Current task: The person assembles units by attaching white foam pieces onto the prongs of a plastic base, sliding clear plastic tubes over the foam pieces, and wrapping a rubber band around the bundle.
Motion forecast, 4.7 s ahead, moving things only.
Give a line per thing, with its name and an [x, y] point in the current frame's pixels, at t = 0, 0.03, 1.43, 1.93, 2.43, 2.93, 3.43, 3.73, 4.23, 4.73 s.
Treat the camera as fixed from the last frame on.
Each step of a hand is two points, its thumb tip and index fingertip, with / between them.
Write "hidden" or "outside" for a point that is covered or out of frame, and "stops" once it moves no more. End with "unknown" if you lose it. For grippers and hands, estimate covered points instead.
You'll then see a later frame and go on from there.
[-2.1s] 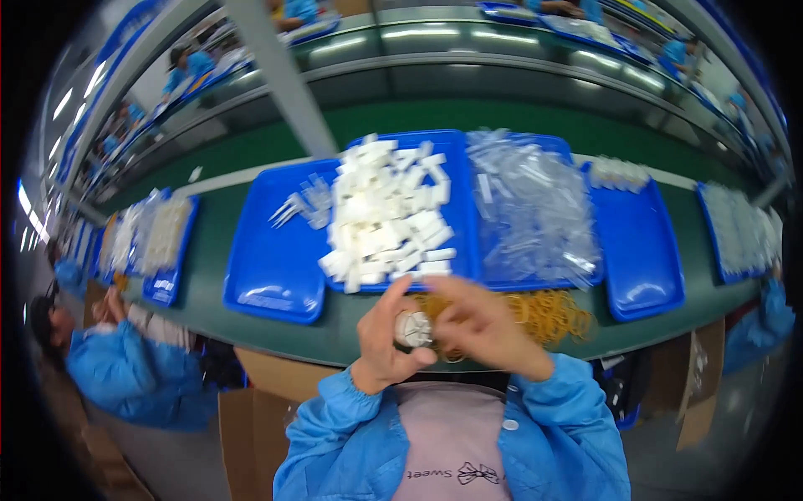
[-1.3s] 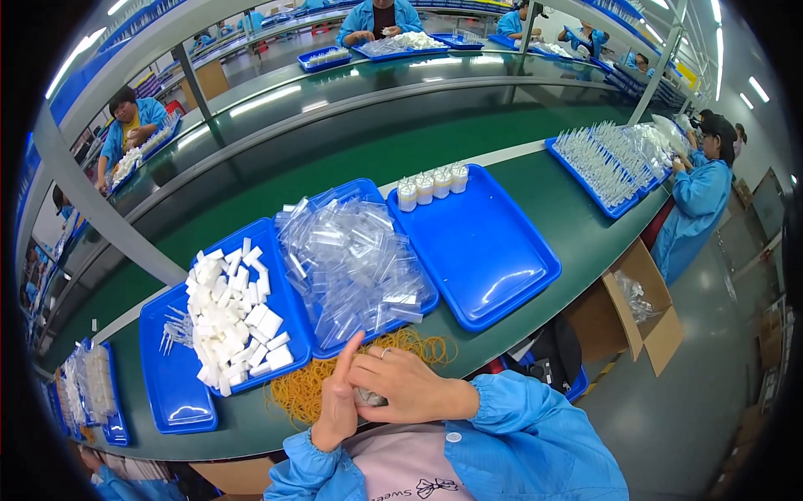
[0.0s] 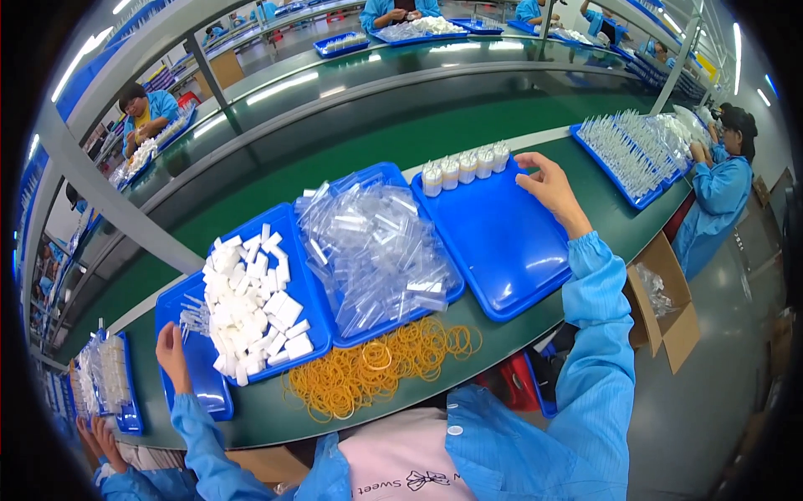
pronged plastic base: hidden hidden [241, 396] [291, 426] [300, 421] [318, 432] [303, 416] [299, 420] [284, 417] [270, 406]
white foam piece: hidden hidden [265, 250] [300, 364] [306, 378] [322, 421] [308, 394] [302, 399] [286, 395] [276, 385]
white foam piece: hidden hidden [267, 284] [267, 284] [267, 284] [267, 284] [276, 290] [280, 293] [288, 298] [282, 334]
left hand: [177, 327]/[173, 320] [178, 323]/[173, 317] [244, 400]/[236, 393] [289, 427]/[286, 416] [301, 426]/[297, 415] [323, 439]/[314, 426] [307, 421]/[295, 408] [303, 425]/[290, 412] [288, 421]/[273, 408] [261, 408]/[259, 394]
right hand: [522, 178]/[522, 158] [518, 182]/[516, 161] [262, 249]/[270, 241] [296, 349]/[299, 357] [303, 368]/[304, 370] [332, 415]/[321, 410] [279, 301]/[267, 286] [306, 266]/[299, 253] [293, 309]/[285, 292] [283, 334]/[279, 324]

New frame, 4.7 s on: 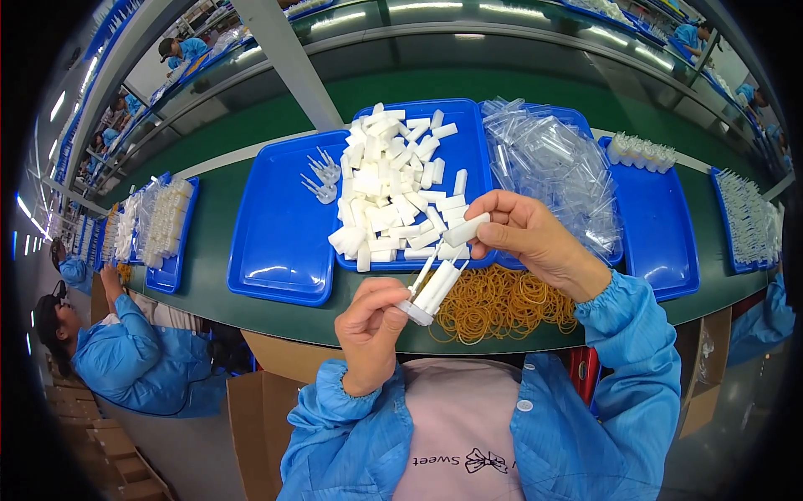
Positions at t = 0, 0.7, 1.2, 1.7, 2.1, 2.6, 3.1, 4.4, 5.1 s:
pronged plastic base: [417, 312] [425, 317] [423, 315] [420, 304] [425, 289] [429, 283] [425, 283] [407, 291] [423, 297]
white foam piece: [438, 287] [449, 299] [453, 313] [443, 291] [438, 268] [440, 260] [438, 266] [425, 274] [437, 275]
white foam piece: [467, 229] [451, 262] [442, 296] [434, 280] hidden hidden hidden hidden hidden
white foam piece: [438, 170] [438, 170] [438, 170] [439, 171] [445, 192] [442, 192] [436, 236] [414, 268] hidden
white foam piece: hidden hidden hidden hidden hidden hidden [436, 171] [446, 167] [437, 214]
left hand: [404, 311]/[406, 292] [415, 317]/[420, 303] [417, 313]/[415, 294] [415, 309]/[411, 288] [415, 292]/[417, 277] [422, 285]/[424, 271] [419, 287]/[425, 275] [403, 299]/[399, 278] [414, 300]/[417, 286]
right hand: [478, 229]/[465, 217] [471, 251]/[447, 231] [464, 291]/[450, 280] [456, 179]/[446, 177] [433, 187]/[428, 185] [428, 180]/[421, 183] [435, 207]/[430, 208] [451, 170]/[443, 159] [440, 192]/[431, 204]

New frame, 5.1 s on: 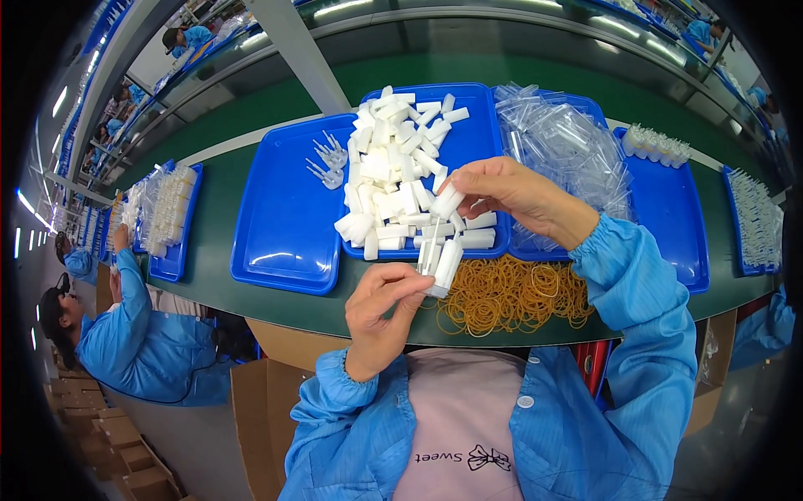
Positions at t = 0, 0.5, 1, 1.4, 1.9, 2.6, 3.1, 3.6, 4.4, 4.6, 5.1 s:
pronged plastic base: [433, 288] [439, 298] [445, 293] [436, 288] [423, 281] [448, 294] [446, 295] [440, 304] [445, 299] [445, 299] [449, 305]
white foam piece: [448, 266] [458, 276] [462, 274] [462, 274] [442, 264] [464, 272] [461, 272] [461, 285] [464, 279] [465, 279] [470, 283]
white foam piece: [448, 202] [465, 215] [460, 244] [444, 266] [432, 255] hidden hidden hidden hidden hidden hidden
white foam piece: [451, 194] [451, 194] [451, 194] [451, 194] [449, 197] [461, 212] [453, 235] [447, 275] [452, 272] [454, 272] [457, 276]
clear plastic tube: hidden hidden hidden hidden hidden hidden hidden hidden hidden [520, 138] [471, 215]
left hand: [423, 290]/[427, 276] [428, 298]/[435, 283] [435, 296]/[444, 287] [423, 285]/[413, 259] [413, 281]/[414, 266] [434, 301]/[445, 284] [426, 305]/[444, 288] [425, 320]/[444, 304] [435, 302]/[433, 290] [435, 301]/[432, 289] [438, 307]/[435, 293]
right hand: [452, 179]/[442, 191] [464, 197]/[464, 199] [457, 221]/[457, 221] [443, 251]/[448, 253] [452, 199]/[447, 191] [443, 182]/[443, 194] [435, 210]/[436, 225] [454, 253]/[456, 256] [491, 164]/[488, 149] [506, 163]/[499, 138] [463, 204]/[461, 196]

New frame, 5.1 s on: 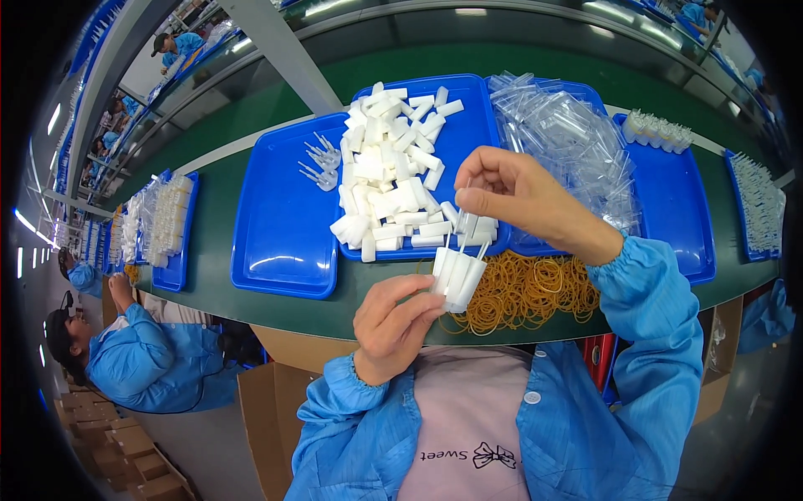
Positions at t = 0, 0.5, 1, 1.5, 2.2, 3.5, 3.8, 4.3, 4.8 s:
pronged plastic base: [450, 306] [452, 311] [450, 315] [457, 321] [466, 334] [474, 351] [472, 339] [473, 318] [419, 275]
white foam piece: [470, 283] [471, 288] [471, 292] [478, 301] [486, 309] hidden hidden hidden hidden
white foam piece: [457, 277] [457, 283] [456, 287] [465, 295] [473, 303] hidden hidden hidden hidden
clear plastic tube: [468, 213] [477, 216] [472, 242] [484, 254] [484, 264] [490, 324] [493, 317] [494, 297] [440, 255]
left hand: [439, 308]/[435, 295] [441, 311]/[435, 303] [437, 315]/[434, 304] [439, 322]/[439, 312] [444, 332]/[451, 321] [463, 354]/[465, 345] [467, 342]/[458, 334] [479, 325]/[451, 275] [422, 276]/[398, 233]
right hand: [459, 203]/[458, 194] [454, 197]/[464, 199] [468, 211]/[459, 212] [486, 231]/[488, 222] [487, 236]/[486, 225] [493, 307]/[496, 297] [497, 304]/[498, 292] [496, 280]/[496, 269] [548, 186]/[549, 166]

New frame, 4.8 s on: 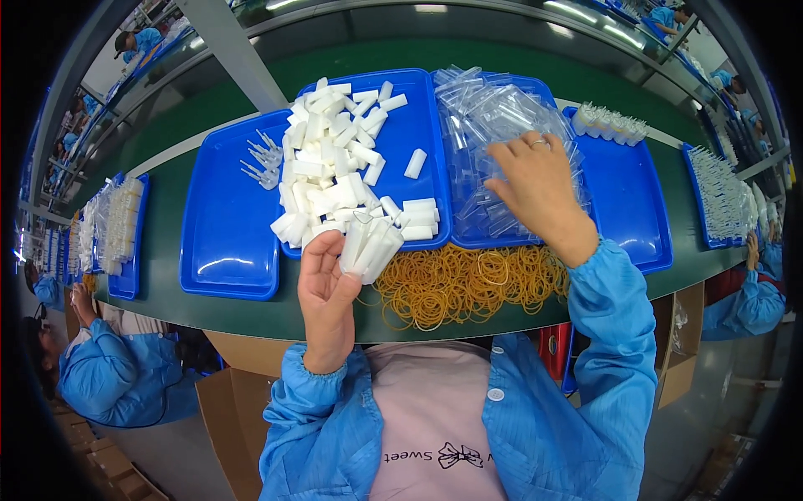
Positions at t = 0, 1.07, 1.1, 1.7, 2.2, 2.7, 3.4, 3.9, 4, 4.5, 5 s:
pronged plastic base: [356, 272] [387, 291] [386, 291] [382, 295] [387, 303] [385, 305] [384, 276] [364, 256] [367, 263] [384, 302] [382, 252]
clear plastic tube: hidden [440, 229] [438, 231] [435, 248] [430, 245] [425, 263] [439, 238] [436, 231] [433, 235] [415, 287] [413, 234]
left hand: [358, 273]/[335, 230] [405, 300]/[379, 262] [407, 300]/[381, 263] [396, 300]/[388, 269] [408, 312]/[394, 272] [408, 315]/[395, 273] [393, 289]/[373, 244] [374, 276]/[350, 232] [380, 283]/[353, 241] [404, 320]/[374, 284] [397, 275]/[371, 236]
right hand: [490, 178]/[492, 157] [455, 211]/[453, 190] [451, 217]/[450, 195] [446, 245]/[456, 224] [441, 241]/[453, 220] [440, 262]/[446, 235] [452, 231]/[456, 208] [461, 224]/[460, 205] [461, 228]/[461, 210] [444, 277]/[444, 267] [438, 219]/[429, 202]

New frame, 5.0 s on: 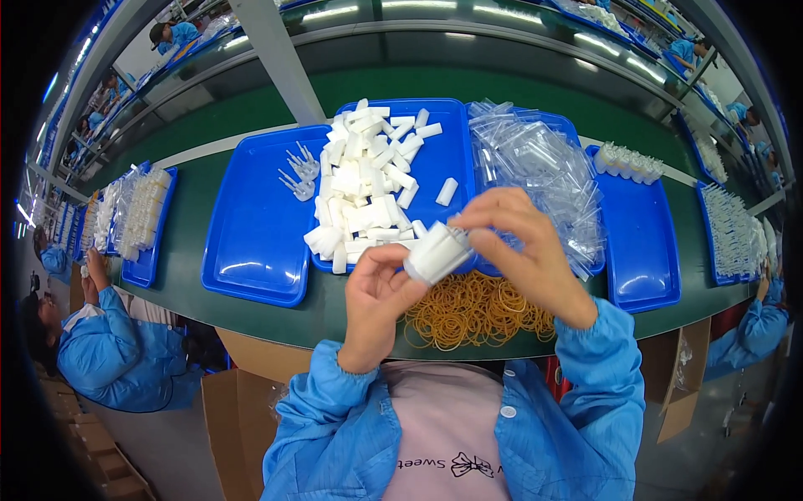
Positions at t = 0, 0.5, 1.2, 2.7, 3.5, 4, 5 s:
pronged plastic base: [417, 271] [401, 262] [421, 280] [441, 298] [432, 289] [415, 286] [423, 295]
clear plastic tube: [447, 257] [433, 253] [459, 269] [478, 282] hidden hidden hidden
clear plastic tube: hidden hidden [495, 212] [489, 244] [494, 256] [479, 271] [459, 276]
left hand: [428, 293]/[407, 255] [402, 273]/[389, 240] [432, 299]/[410, 262] [441, 311]/[451, 273] [446, 298]/[422, 246] [422, 306]/[408, 263] [435, 304]/[419, 275]
right hand: [473, 245]/[465, 228] [496, 238]/[489, 233] [502, 208]/[503, 184] [499, 244]/[499, 221] [501, 257]/[503, 239] [495, 267]/[500, 252] [474, 273]/[470, 263]

